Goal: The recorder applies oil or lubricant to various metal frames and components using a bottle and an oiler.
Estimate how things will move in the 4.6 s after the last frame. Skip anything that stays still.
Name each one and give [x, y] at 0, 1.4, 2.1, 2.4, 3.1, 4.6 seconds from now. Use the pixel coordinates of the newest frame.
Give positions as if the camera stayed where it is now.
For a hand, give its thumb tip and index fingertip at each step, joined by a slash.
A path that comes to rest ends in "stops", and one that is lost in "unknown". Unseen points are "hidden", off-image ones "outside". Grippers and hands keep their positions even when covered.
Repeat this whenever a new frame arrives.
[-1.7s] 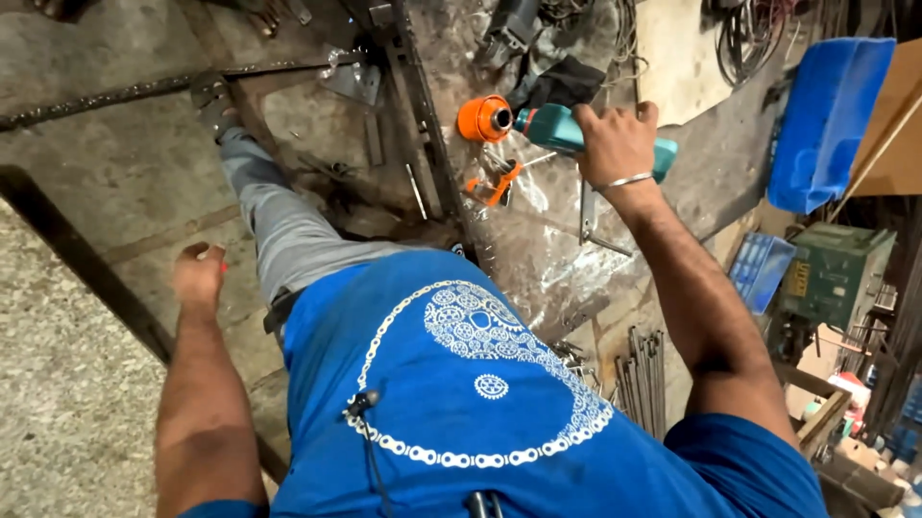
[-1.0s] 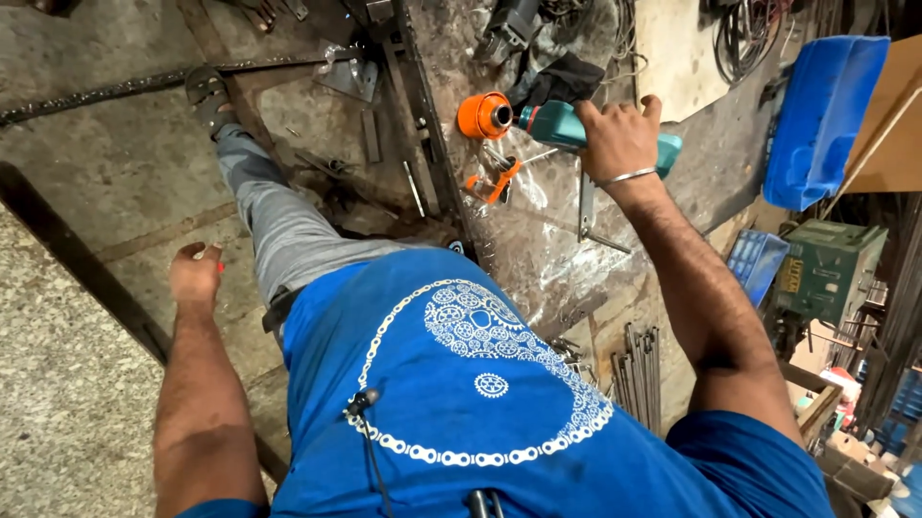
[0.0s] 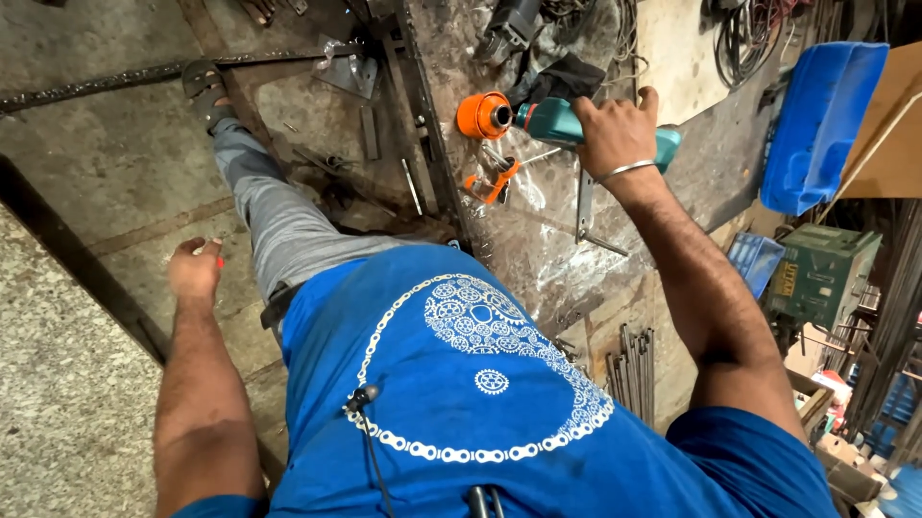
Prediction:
right hand: [584, 141]/[582, 114] [583, 143]/[584, 118] [587, 139]/[580, 118] [588, 135]/[578, 118] [577, 135]/[581, 114] [595, 124]/[581, 121]

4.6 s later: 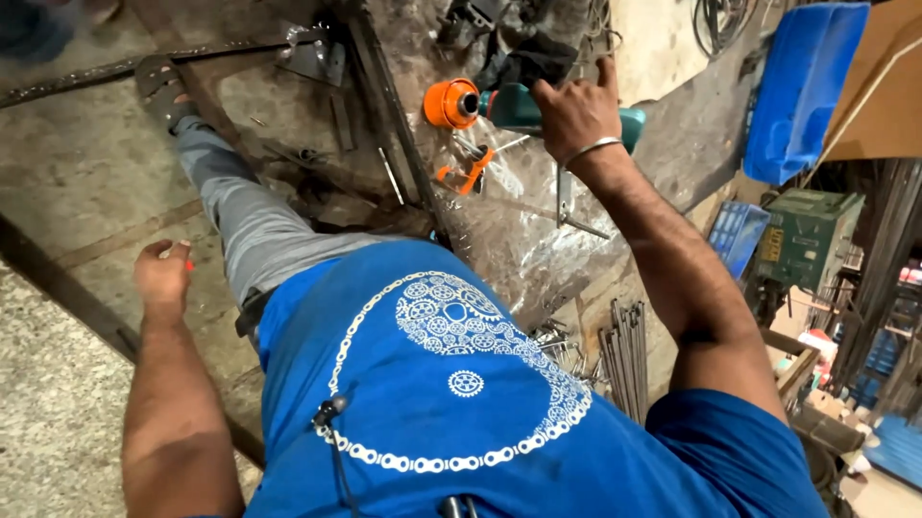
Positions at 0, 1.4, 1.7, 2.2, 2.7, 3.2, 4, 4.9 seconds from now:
teal oil bottle: [555, 115] [561, 120] [549, 132] [515, 145] [526, 209] [548, 220] stops
red bottle cap: [189, 265] [186, 263] [163, 250] [155, 247] [245, 153] [575, 190] [562, 210] [543, 157]
left hand: [188, 242]/[173, 242] [182, 238]/[175, 240] [158, 224]/[146, 224] [162, 218]/[137, 214] [270, 122]/[256, 122] [589, 204]/[596, 178] [561, 225]/[591, 214] [520, 202]/[537, 163]
right hand: [560, 107]/[546, 105] [563, 119]/[549, 105] [541, 140]/[544, 117] [502, 172]/[537, 146] [503, 222]/[538, 223] [523, 259]/[551, 267] [525, 369]/[512, 371] [539, 440]/[529, 418]

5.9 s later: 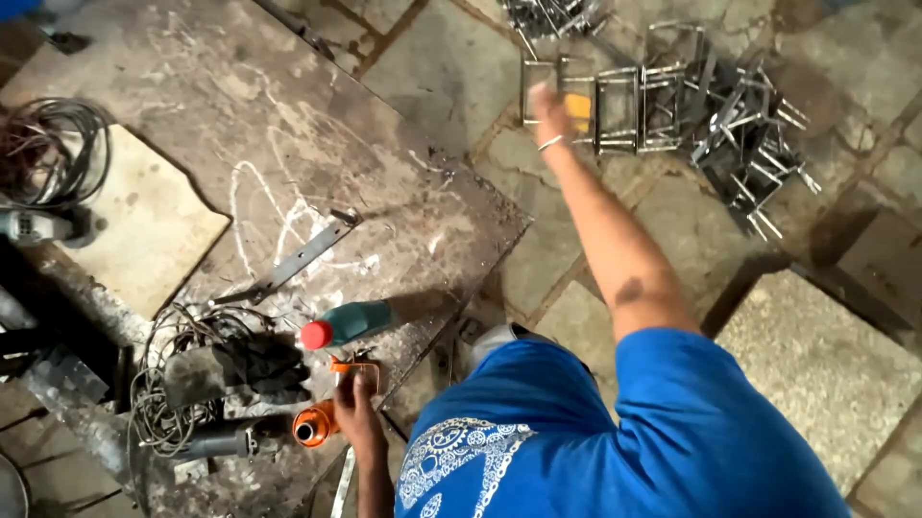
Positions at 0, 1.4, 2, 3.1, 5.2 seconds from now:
red bottle cap: [316, 335] [316, 335] [316, 335] [316, 335] [319, 276]
left hand: [358, 377]/[351, 368] [385, 338]/[381, 325] [410, 329]/[386, 313] [328, 294]/[303, 303] [331, 278]/[305, 281]
right hand: [538, 87]/[535, 100] [309, 333]/[308, 325] [320, 325]/[324, 301] [615, 7]/[591, 23] outside

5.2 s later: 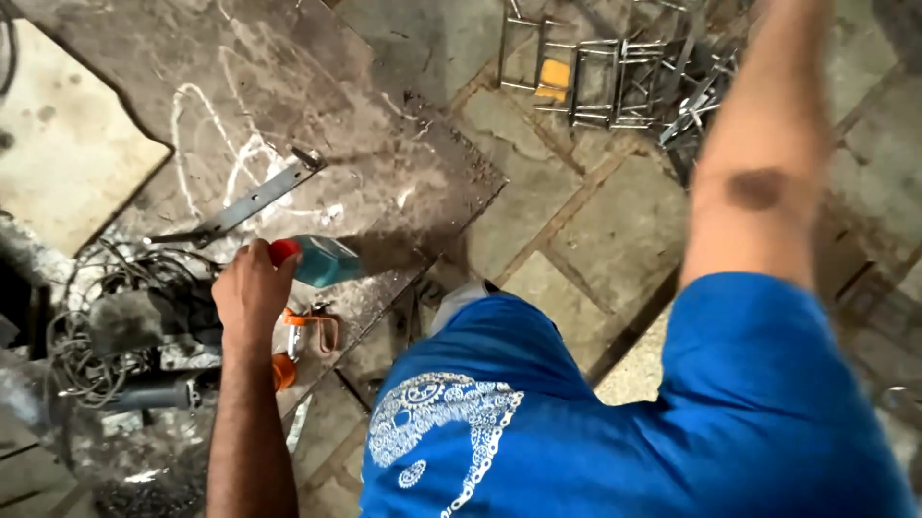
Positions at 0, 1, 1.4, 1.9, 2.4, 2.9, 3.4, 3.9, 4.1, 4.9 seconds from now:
teal oil bottle: [323, 260] [323, 260] [331, 256] [323, 239] [316, 273] stops
red bottle cap: [284, 253] [264, 273] [263, 281] [274, 266] stops
orange oiler pump lid with handle and spout: [308, 325] [308, 325] [308, 325] [308, 325] [308, 325] [311, 341] [237, 439] [236, 410] [240, 411] [229, 417]
left hand: [299, 258]/[267, 259] [320, 308]/[291, 315] [313, 291]/[245, 303] [317, 282]/[250, 292] [326, 456]/[308, 464] [290, 473]/[275, 473] [213, 497]/[206, 471] [219, 478]/[218, 464] [226, 494]/[225, 478] outside/[200, 512]
right hand: outside [315, 265]/[291, 231] [278, 295]/[244, 276] [275, 290]/[255, 263] [333, 377]/[323, 354] [326, 339]/[330, 325] [271, 418]/[274, 412] [274, 408]/[272, 392] [276, 407]/[271, 394] [250, 413]/[239, 397]

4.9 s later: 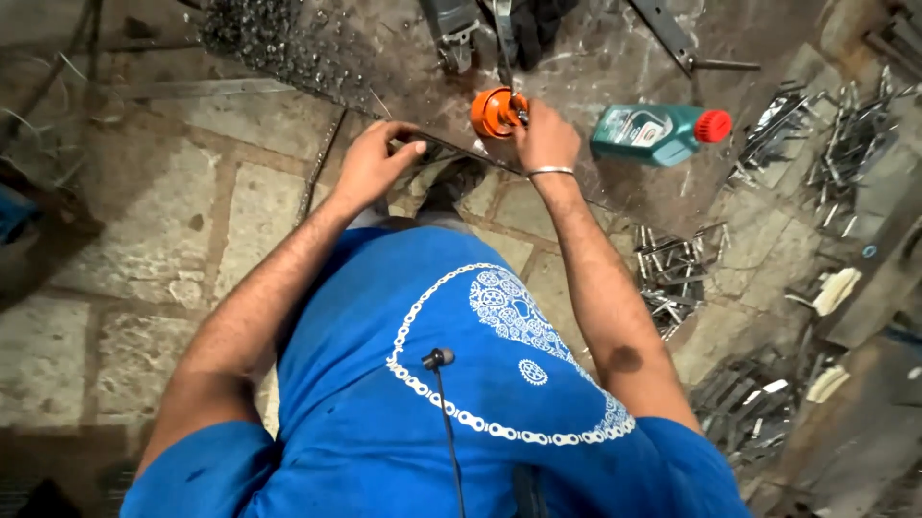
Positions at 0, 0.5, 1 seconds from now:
orange oiler pump lid with handle and spout: [514, 112] [511, 114] [501, 129]
left hand: [420, 147]/[415, 128] [391, 153]/[382, 141] [396, 144]/[389, 134]

